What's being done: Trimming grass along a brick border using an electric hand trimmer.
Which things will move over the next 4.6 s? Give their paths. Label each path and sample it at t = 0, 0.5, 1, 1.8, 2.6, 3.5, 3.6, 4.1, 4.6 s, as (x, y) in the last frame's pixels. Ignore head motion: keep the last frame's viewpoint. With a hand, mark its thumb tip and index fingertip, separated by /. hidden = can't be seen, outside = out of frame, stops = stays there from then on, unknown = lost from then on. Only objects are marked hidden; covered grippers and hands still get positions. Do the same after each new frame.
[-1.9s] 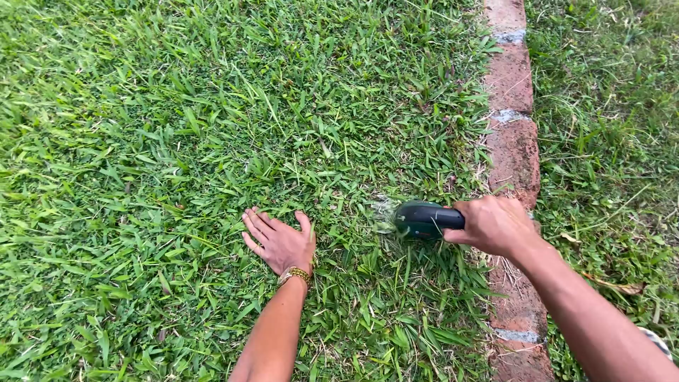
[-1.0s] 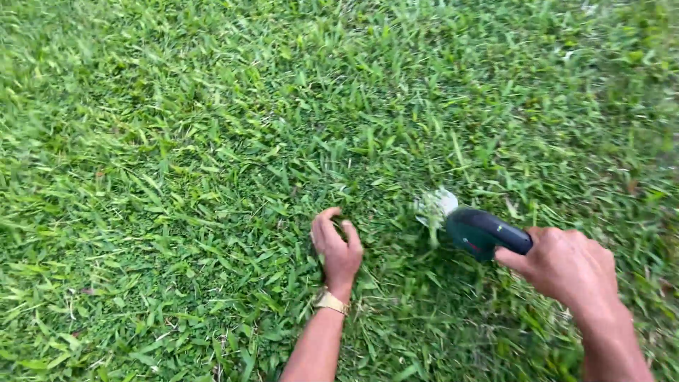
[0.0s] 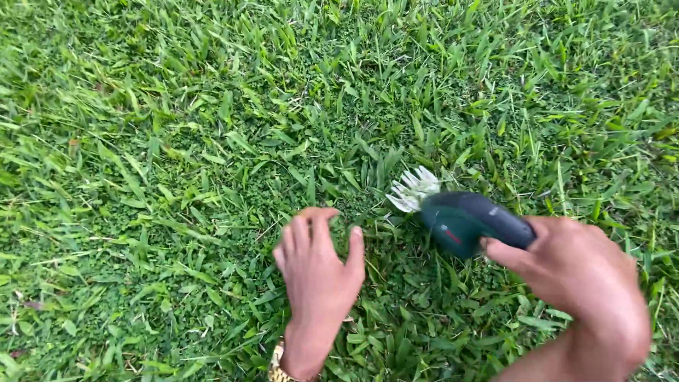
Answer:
green and black electric grass trimmer: (467, 223) (420, 214) (394, 238) (358, 222) (296, 240) (384, 201) (394, 206) (367, 202) (479, 243)
left hand: (358, 232)/(331, 213) (430, 272)/(433, 247) (392, 277)/(366, 270) (342, 251)/(323, 218) (276, 276)/(261, 241) (396, 263)/(358, 213) (401, 272)/(393, 221) (338, 231)/(301, 203) (349, 236)/(305, 204)
right hand: (489, 251)/(514, 248) (444, 242)/(461, 228) (436, 292)/(441, 239) (508, 263)/(511, 217) (477, 256)/(483, 216) (388, 228)/(420, 234) (391, 219)/(418, 212) (371, 231)/(395, 199) (498, 275)/(536, 269)

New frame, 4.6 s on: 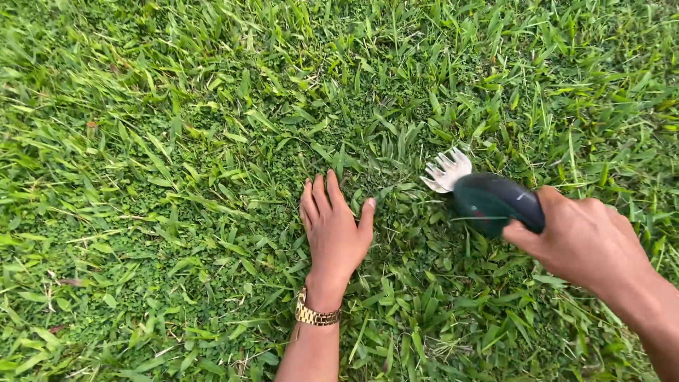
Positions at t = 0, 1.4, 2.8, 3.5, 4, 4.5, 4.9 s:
green and black electric grass trimmer: (492, 203) (430, 165) (324, 92) (392, 168) (332, 132) (401, 181) (394, 239)
left hand: (370, 201)/(327, 172) (373, 205)/(327, 172) (371, 202)/(326, 170) (320, 184)/(271, 169) (329, 187)/(276, 166) (326, 192)/(292, 169) (278, 233)/(242, 200)
right hand: (512, 229)/(545, 222) (440, 183)/(466, 149) (334, 106)/(359, 76) (404, 185)/(426, 147) (342, 153)/(370, 122) (413, 202)/(442, 169) (409, 263)/(441, 229)

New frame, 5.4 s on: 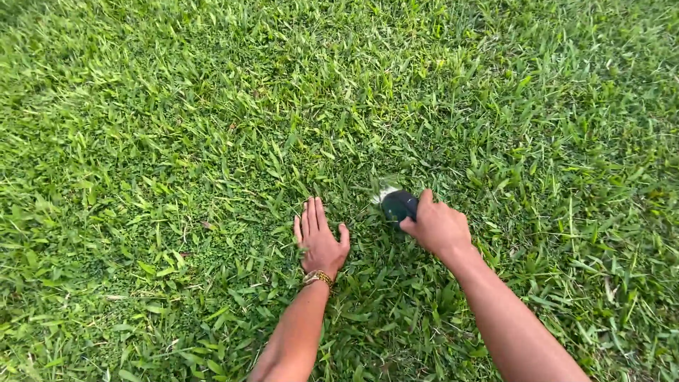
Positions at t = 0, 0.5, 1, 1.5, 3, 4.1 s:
green and black electric grass trimmer: (400, 207) (402, 206) (437, 258) (388, 226) (467, 272) (461, 233)
right hand: (403, 223)/(429, 206) (406, 224)/(435, 208) (444, 277)/(472, 257) (395, 242)/(418, 222) (474, 292)/(500, 260) (464, 250)/(492, 236)

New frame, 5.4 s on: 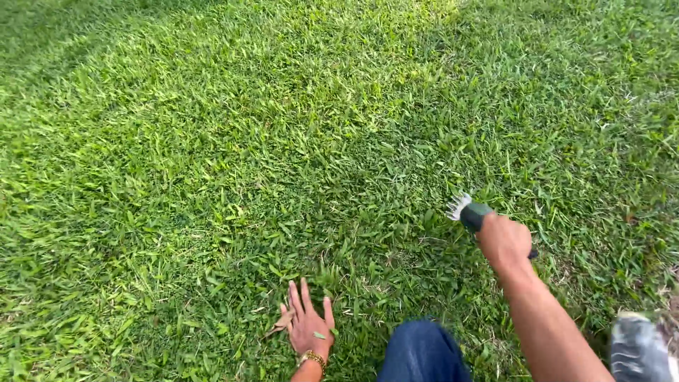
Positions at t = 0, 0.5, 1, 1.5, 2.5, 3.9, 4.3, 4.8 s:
green and black electric grass trimmer: (477, 219) (441, 137) (433, 129) (443, 116) (451, 76) (443, 191) (423, 204) (400, 219)
right hand: (477, 235)/(490, 230) (444, 148)/(448, 140) (433, 144)/(450, 145) (444, 126)/(458, 129) (455, 85)/(468, 83) (462, 188)/(461, 182) (442, 196)/(439, 190) (418, 213)/(415, 204)

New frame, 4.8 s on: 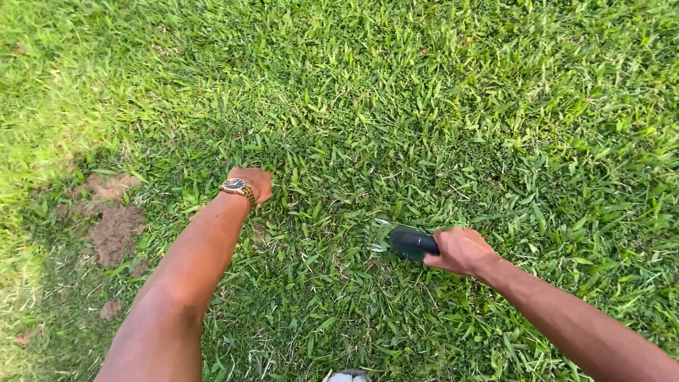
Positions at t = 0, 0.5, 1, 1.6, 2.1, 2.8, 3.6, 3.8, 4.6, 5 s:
green and black electric grass trimmer: (411, 243) (363, 235) (328, 230) (282, 219) (266, 208) (539, 249) (490, 245) (479, 241) (422, 230) (384, 225)
left hand: (260, 194)/(260, 192) (233, 204)/(237, 201) (223, 200)/(223, 197) (204, 191)/(205, 191) (219, 129)/(216, 120) (373, 197)/(384, 185) (333, 200)/(337, 189) (319, 209)/(321, 199) (289, 202)/(301, 188) (266, 203)/(279, 188)
right hand: (429, 257)/(441, 248) (380, 247)/(392, 238) (344, 241)/(354, 232) (299, 232)/(307, 224) (284, 216)/(296, 203) (554, 271)/(582, 265) (510, 263)/(526, 253) (497, 258)/(511, 248) (436, 246)/(450, 234) (397, 241)/(410, 229)

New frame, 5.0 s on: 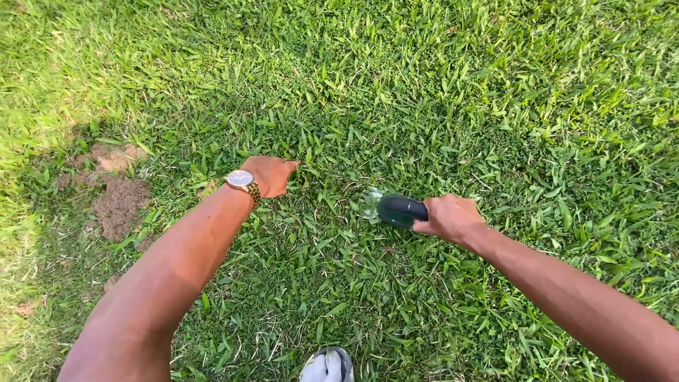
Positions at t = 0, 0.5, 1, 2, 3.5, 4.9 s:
green and black electric grass trimmer: (400, 211) (355, 198) (314, 185) (391, 159) (444, 201) (311, 166)
left hand: (277, 181)/(291, 167) (255, 184)/(257, 174) (228, 162)/(226, 152) (292, 147)/(287, 135) (287, 186)/(284, 171) (233, 175)/(229, 167)
right hand: (413, 228)/(427, 216) (367, 214)/(382, 204) (324, 201)/(340, 190) (403, 179)/(422, 166) (460, 217)/(474, 209) (319, 179)/(338, 170)

